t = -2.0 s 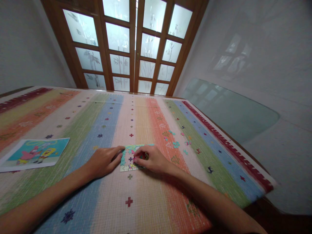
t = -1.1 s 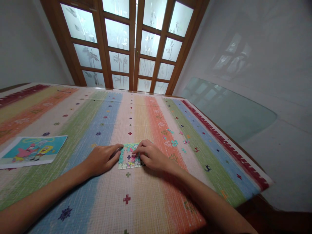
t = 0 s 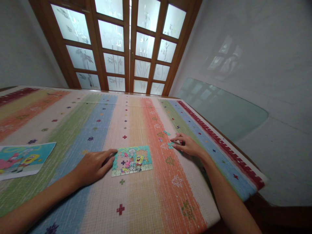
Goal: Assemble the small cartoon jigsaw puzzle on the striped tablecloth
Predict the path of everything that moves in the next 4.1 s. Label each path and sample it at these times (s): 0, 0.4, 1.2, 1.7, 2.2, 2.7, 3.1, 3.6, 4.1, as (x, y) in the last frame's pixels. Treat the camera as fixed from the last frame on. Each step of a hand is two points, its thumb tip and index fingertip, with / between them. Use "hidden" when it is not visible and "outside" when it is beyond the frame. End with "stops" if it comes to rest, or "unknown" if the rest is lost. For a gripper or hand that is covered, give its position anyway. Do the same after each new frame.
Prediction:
teal puzzle piece: (171, 144) (171, 144) (171, 144) (171, 144) (168, 144) (145, 156) (149, 157) (146, 156) (146, 157)
right hand: (173, 146)/(170, 143) (174, 146)/(171, 143) (174, 145)/(171, 144) (176, 144)/(174, 145) (169, 143)/(167, 145) (148, 157)/(144, 159) (149, 160)/(148, 159) (146, 159)/(145, 157) (147, 158)/(145, 157)

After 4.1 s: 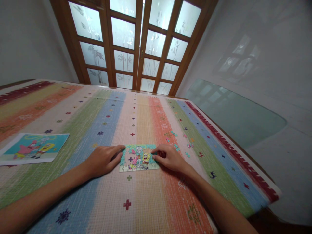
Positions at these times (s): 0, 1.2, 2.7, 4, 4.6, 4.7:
teal puzzle piece: hidden (174, 137) (152, 148) (147, 152) stops
right hand: (153, 157)/(151, 156) (176, 138)/(174, 138) (157, 149)/(152, 148) (149, 154)/(146, 154) (147, 158)/(143, 158) (146, 159)/(143, 157)

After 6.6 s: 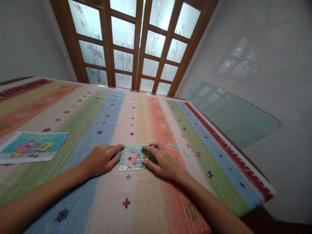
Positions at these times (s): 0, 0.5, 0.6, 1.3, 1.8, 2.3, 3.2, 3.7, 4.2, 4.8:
teal puzzle piece: (175, 147) (175, 147) (176, 148) (176, 148) (174, 150) (171, 149) (151, 153) (149, 150) stops
right hand: (145, 162)/(142, 148) (175, 140)/(175, 141) (177, 145)/(179, 146) (176, 152)/(178, 151) (175, 151)/(174, 150) (171, 151)/(172, 152) (152, 156)/(149, 154) (150, 152)/(148, 152) stops

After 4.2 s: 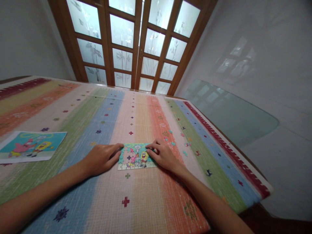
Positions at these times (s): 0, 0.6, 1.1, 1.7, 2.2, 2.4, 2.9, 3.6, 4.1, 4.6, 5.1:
right hand: (148, 150)/(146, 150) (147, 151)/(146, 150) (147, 151)/(147, 151) (150, 151)/(148, 150) (147, 158)/(141, 154) (149, 156)/(142, 153) (147, 158)/(140, 153) (153, 163)/(148, 143) (151, 159)/(148, 151) (153, 154)/(149, 150) (175, 146)/(174, 145)

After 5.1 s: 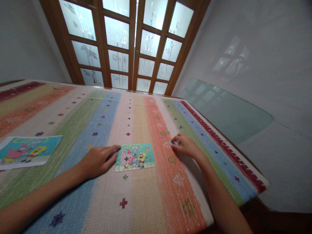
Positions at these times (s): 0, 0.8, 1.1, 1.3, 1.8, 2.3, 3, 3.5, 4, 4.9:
teal puzzle piece: (171, 143) (153, 150) (149, 149) (149, 149) (148, 149) (148, 149) (147, 151) (147, 151) hidden hidden
right hand: (173, 145)/(172, 145) (154, 151)/(155, 151) (150, 150)/(149, 150) (150, 151)/(149, 151) (150, 151)/(149, 151) (150, 150)/(149, 151) (153, 152)/(147, 154) (153, 153)/(146, 153) (143, 166)/(138, 151) (144, 169)/(138, 152)

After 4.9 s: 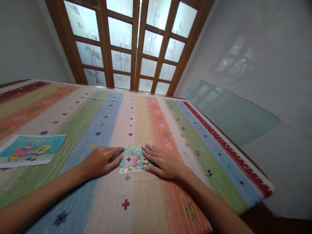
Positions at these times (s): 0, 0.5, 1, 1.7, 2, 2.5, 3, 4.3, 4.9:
pink puzzle piece: (186, 145) (186, 144) (186, 143) (184, 144) (182, 142) (177, 144) (164, 145) (156, 149) (132, 159)
left hand: (121, 157)/(125, 151) (121, 157)/(124, 151) (121, 157)/(123, 151) (121, 157)/(124, 151) (121, 158)/(124, 154) (121, 157)/(124, 153) (121, 157)/(123, 154) (117, 154)/(117, 157) (118, 154)/(125, 152)
right hand: (146, 170)/(140, 153) (165, 143)/(162, 141) (187, 146)/(184, 145) (184, 146)/(183, 145) (182, 145)/(181, 143) (177, 146)/(179, 144) (166, 148)/(163, 146) (158, 149)/(158, 149) (135, 160)/(134, 161)

